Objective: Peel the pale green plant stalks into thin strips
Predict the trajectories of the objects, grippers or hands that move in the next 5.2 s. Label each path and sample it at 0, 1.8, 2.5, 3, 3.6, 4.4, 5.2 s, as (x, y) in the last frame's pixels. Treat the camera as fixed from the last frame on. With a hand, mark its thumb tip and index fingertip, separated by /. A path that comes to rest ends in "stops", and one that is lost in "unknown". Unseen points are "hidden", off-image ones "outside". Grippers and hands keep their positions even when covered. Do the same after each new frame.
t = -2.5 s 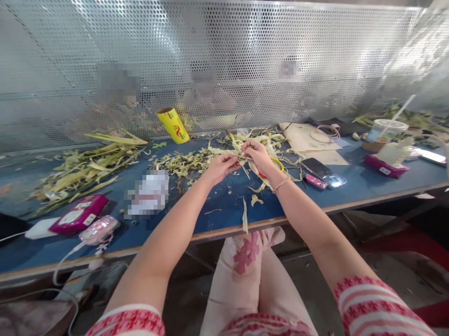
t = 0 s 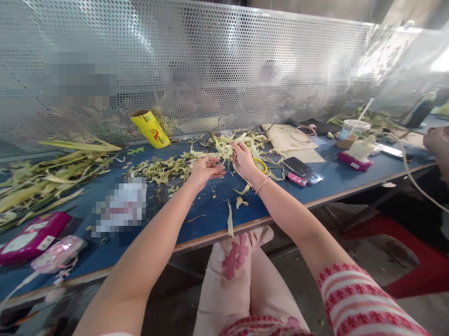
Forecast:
pale green plant stalk: (228, 153) (220, 153) (222, 153) (225, 153) (222, 155) stops
right hand: (231, 142)/(232, 145) (225, 144)/(230, 151) (224, 142)/(227, 148) (231, 138)/(238, 148) (220, 145)/(223, 149) stops

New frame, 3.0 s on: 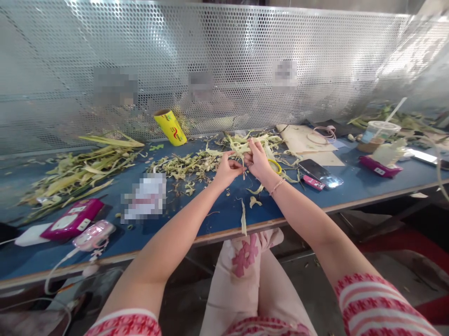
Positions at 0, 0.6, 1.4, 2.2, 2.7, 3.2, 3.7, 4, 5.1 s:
left hand: (247, 168)/(235, 153) (231, 150)/(235, 156) (229, 147)/(234, 152) (229, 157)/(231, 154) (236, 158)/(234, 155) (237, 158)/(235, 155) (239, 159)/(235, 155) (242, 162)/(233, 154) (230, 151)/(233, 156)
right hand: (247, 137)/(253, 147) (237, 144)/(239, 148) (235, 144)/(236, 150) (237, 143)/(238, 149) (238, 142)/(239, 147) (238, 142)/(240, 147) (238, 141)/(239, 147) (239, 142)/(241, 147) (236, 153)/(239, 157)

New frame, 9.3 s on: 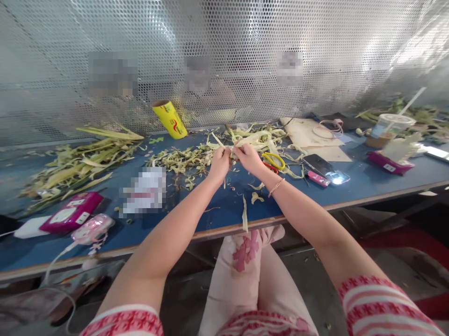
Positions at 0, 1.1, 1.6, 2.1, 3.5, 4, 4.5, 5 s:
pale green plant stalk: (232, 149) (232, 149) (230, 149) (234, 148) (236, 151) (239, 153) (236, 157) (235, 158)
left hand: (231, 143)/(228, 153) (227, 139)/(225, 150) (224, 138)/(223, 149) (233, 142)/(229, 151) (235, 151)/(242, 146) (239, 150)/(242, 151) (238, 158)/(236, 161) (237, 160)/(233, 158)
right hand: (231, 148)/(233, 150) (233, 143)/(237, 147) (231, 141)/(238, 147) (236, 141)/(239, 144) (240, 146)/(243, 151) (235, 154)/(240, 157) (237, 156)/(238, 158) (238, 158)/(238, 163)

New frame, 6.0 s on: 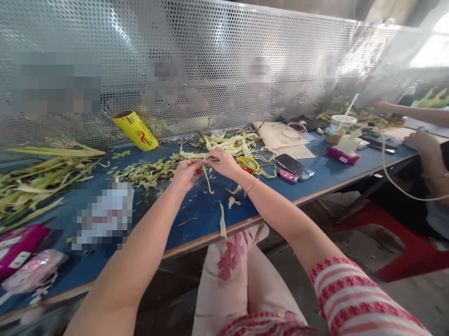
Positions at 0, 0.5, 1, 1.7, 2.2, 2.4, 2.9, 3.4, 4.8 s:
left hand: (206, 162)/(202, 162) (204, 162)/(202, 161) (210, 166)/(208, 164) (210, 166)/(208, 165) (205, 164)/(203, 166) (206, 166)/(206, 168) (207, 170)/(207, 177) (207, 168)/(208, 173) (211, 163)/(211, 167)
right hand: (209, 162)/(205, 161) (205, 169)/(200, 166) (207, 160)/(209, 163) (208, 160)/(211, 170) (209, 164)/(210, 171) (209, 161)/(206, 163) (204, 162)/(194, 159) (207, 162)/(197, 152) unknown

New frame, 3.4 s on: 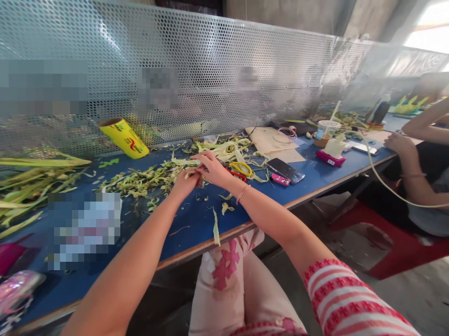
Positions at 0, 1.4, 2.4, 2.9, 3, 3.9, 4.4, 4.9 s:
pale green plant stalk: (189, 164) (200, 166) stops
left hand: (200, 174)/(201, 179) (204, 169)/(204, 173) (201, 168)/(205, 171) (204, 172)/(207, 177) (205, 172)/(207, 178) (205, 174)/(207, 181) (208, 173)/(209, 177) (204, 167)/(204, 170)

